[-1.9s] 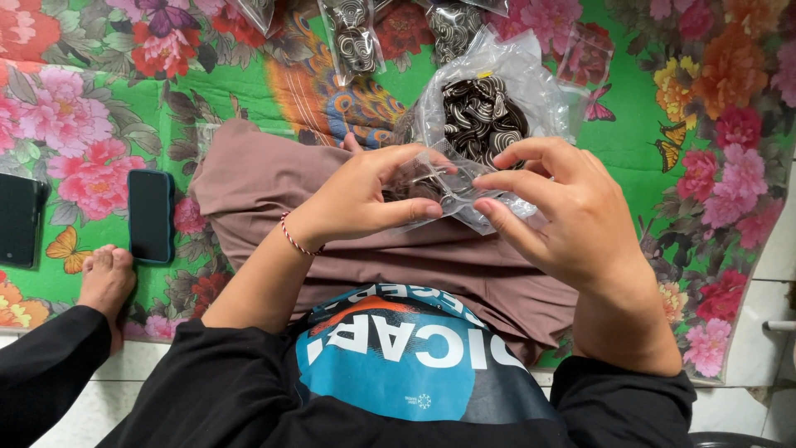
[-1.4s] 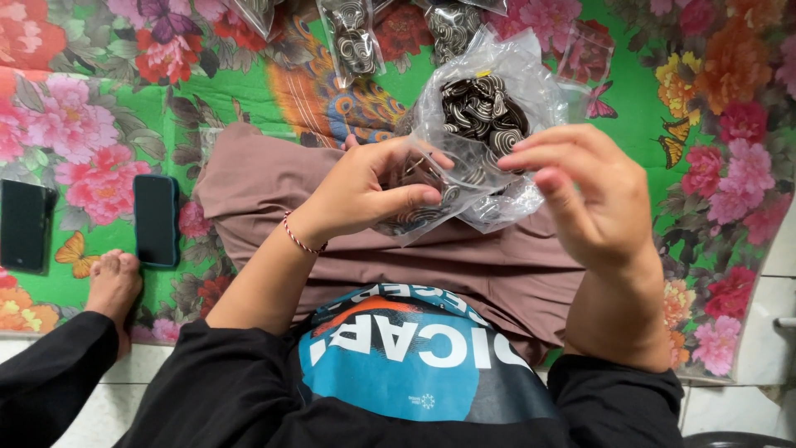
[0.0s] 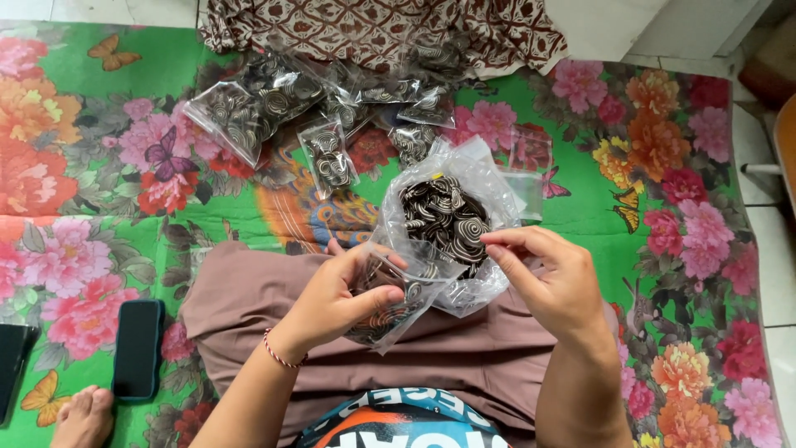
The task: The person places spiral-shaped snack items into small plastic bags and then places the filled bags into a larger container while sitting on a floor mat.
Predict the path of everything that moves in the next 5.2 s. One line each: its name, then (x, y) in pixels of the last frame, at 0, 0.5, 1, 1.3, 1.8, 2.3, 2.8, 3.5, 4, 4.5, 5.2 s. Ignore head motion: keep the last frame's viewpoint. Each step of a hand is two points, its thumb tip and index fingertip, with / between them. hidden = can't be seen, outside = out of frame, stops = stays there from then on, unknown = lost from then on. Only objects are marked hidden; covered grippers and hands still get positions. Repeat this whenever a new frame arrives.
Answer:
small clear zip bag filled with spiral snacks: (398, 296) (413, 297) (415, 292) (415, 283) (412, 292) (405, 314) (403, 319) (402, 313) (405, 318) (407, 299) (417, 302)
left hand: (403, 296)/(404, 268) (410, 295)/(415, 270) (416, 293)/(416, 259) (415, 291)/(416, 254) (420, 314)/(422, 270) (414, 324)/(424, 283) (414, 343)/(426, 300) (413, 335)/(421, 295) (414, 330)/(425, 291) (415, 311)/(418, 283) (418, 297)/(416, 278)
right hand: (492, 247)/(485, 240) (494, 261)/(482, 249) (491, 255)/(478, 246) (482, 265)/(469, 246) (460, 306)/(450, 278) (453, 319)/(437, 290) (449, 329)/(441, 311) (441, 318)/(436, 317) (460, 306)/(427, 300) (453, 299)/(443, 298) (433, 301)/(442, 300)

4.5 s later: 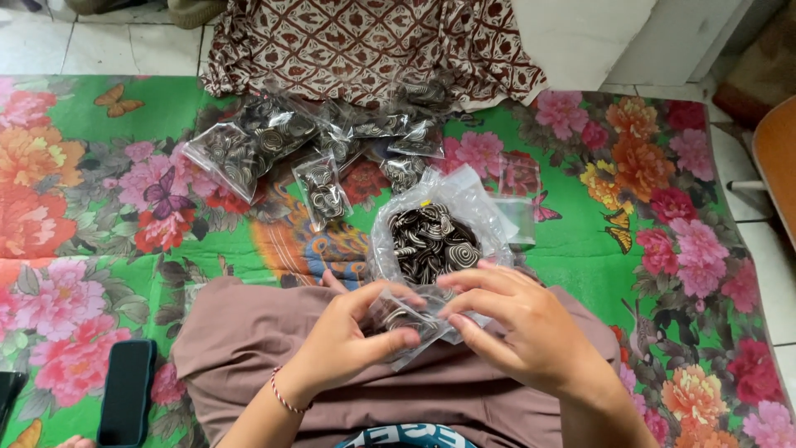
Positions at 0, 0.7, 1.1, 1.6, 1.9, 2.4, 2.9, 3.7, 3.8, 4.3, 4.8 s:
left hand: (416, 336)/(419, 307) (419, 321)/(416, 301) (414, 316)/(412, 295) (411, 323)/(407, 301) (417, 326)/(411, 309) (414, 321)/(413, 308) (413, 327)/(411, 303) (414, 320)/(418, 317) (422, 326)/(420, 313) (405, 318)/(404, 313) (406, 323)/(405, 316)
right hand: (455, 321)/(445, 321) (434, 324)/(444, 323) (448, 318)/(445, 292) (453, 319)/(456, 316) (438, 325)/(443, 317) (436, 329)/(443, 321) (429, 329)/(437, 323) (428, 327)/(435, 321) (426, 327)/(434, 321) (431, 322)/(436, 317) (444, 320)/(436, 318)

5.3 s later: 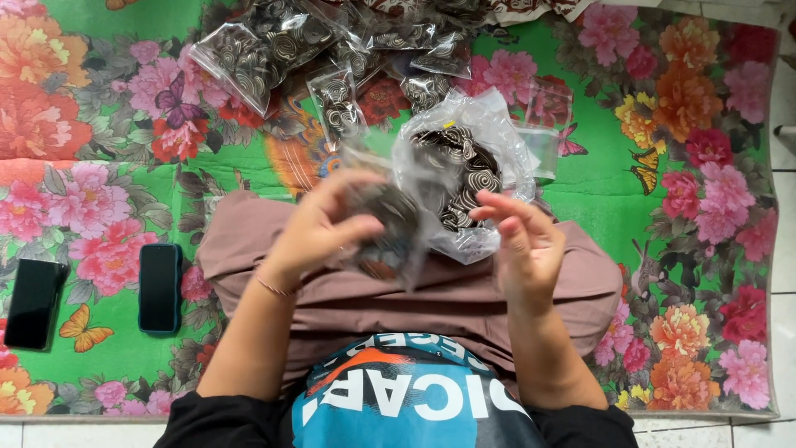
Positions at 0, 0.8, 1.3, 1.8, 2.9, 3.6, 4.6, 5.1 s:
small clear zip bag filled with spiral snacks: (386, 218) (349, 165) (355, 148) (361, 142) (361, 139) (365, 136) (359, 148) (359, 148)
empty clear plastic bag: hidden hidden hidden hidden hidden (520, 146) (582, 108) (481, 191)
left hand: (385, 229)/(383, 183) (342, 163)/(328, 144) (363, 157)/(333, 137) (377, 162)/(343, 133) (368, 170)/(340, 141) (374, 168)/(347, 139) (348, 133)/(358, 123) (449, 186)/(453, 158)
right hand: (510, 218)/(490, 197) (561, 152)/(569, 140) (496, 165)/(507, 135) (493, 168)/(501, 158) (533, 172)/(559, 165) (528, 170)/(552, 155) (644, 150)/(648, 139) (538, 178)/(535, 165)

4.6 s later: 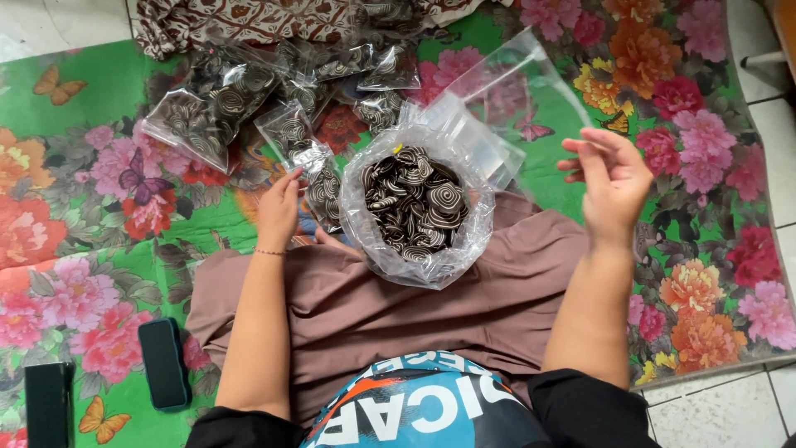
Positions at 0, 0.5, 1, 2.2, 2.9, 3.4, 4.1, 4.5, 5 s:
empty clear plastic bag: (512, 115) (419, 230) (421, 189) (403, 198) (380, 182) (346, 198) (375, 224) (351, 204) (354, 205)
left hand: (295, 183)/(304, 169) (377, 241)/(377, 210) (372, 250)/(376, 215) (387, 257)/(381, 244) (379, 255)/(381, 252) (383, 248)/(380, 246) (389, 284)/(375, 279) (389, 272)/(378, 269) (387, 266)/(374, 269)
right hand: (583, 144)/(585, 133) (480, 199)/(474, 187) (385, 250)/(389, 234) (398, 257)/(392, 256) (397, 260)/(401, 266) (381, 256)/(405, 266) (391, 276)/(386, 277) (383, 271)/(372, 252) (394, 265)/(399, 269)

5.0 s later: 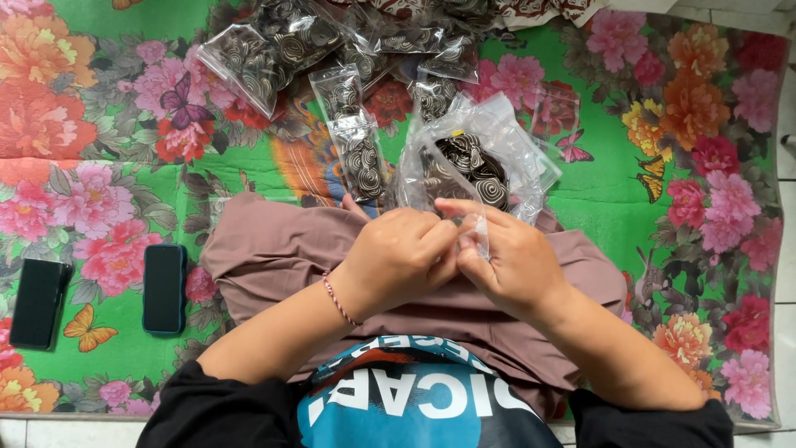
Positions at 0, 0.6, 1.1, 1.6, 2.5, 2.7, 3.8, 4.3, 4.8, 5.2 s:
empty clear plastic bag: (435, 174) (428, 179) (429, 179) (418, 196) (413, 199) (415, 195) (423, 165) (436, 164) (361, 186) (348, 197)
left hand: (453, 242)/(438, 242) (462, 256)/(451, 250) (461, 248)/(451, 248) (455, 247)/(435, 261) (440, 239)/(417, 262) (444, 240)/(417, 267) (460, 242)/(445, 249) (475, 271)/(451, 234) (446, 236)/(425, 145) (448, 249)/(425, 159)
right hand: (462, 242)/(461, 248) (467, 264)/(444, 252) (468, 236)/(472, 236) (451, 251)/(456, 259) (459, 238)/(461, 255) (453, 240)/(466, 263) (466, 272)/(462, 217) (480, 253)/(466, 202) (439, 281)/(418, 250) (421, 290)/(410, 235)

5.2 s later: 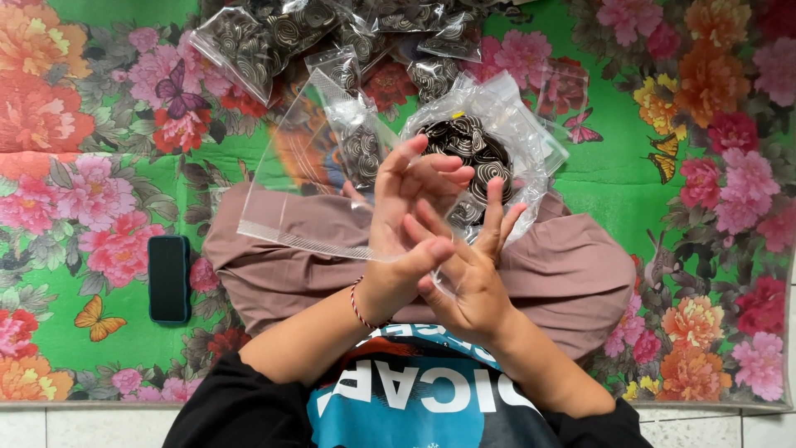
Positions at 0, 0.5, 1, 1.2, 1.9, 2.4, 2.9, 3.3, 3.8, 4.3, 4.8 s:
empty clear plastic bag: (342, 187) (314, 178) (334, 217) (335, 221) (354, 225) (364, 225) (396, 223) (456, 178) (423, 141) (437, 171) (466, 190)
left hand: (447, 240)/(423, 144) (385, 216)/(376, 130) (437, 270)/(402, 164) (427, 258)/(393, 164) (446, 267)/(397, 162) (460, 289)/(447, 177) (362, 288)/(376, 118) (425, 224)/(392, 101) (438, 196)/(427, 172) (445, 206)/(435, 182) (392, 164)/(357, 129)
right hand: (421, 282)/(410, 224) (433, 285)/(416, 264) (435, 267)/(439, 222) (428, 261)/(440, 222) (439, 269)/(462, 216) (441, 263)/(440, 230) (447, 273)/(453, 205) (521, 238)/(451, 208) (546, 265)/(499, 219) (493, 257)/(491, 232) (504, 232)/(503, 191)

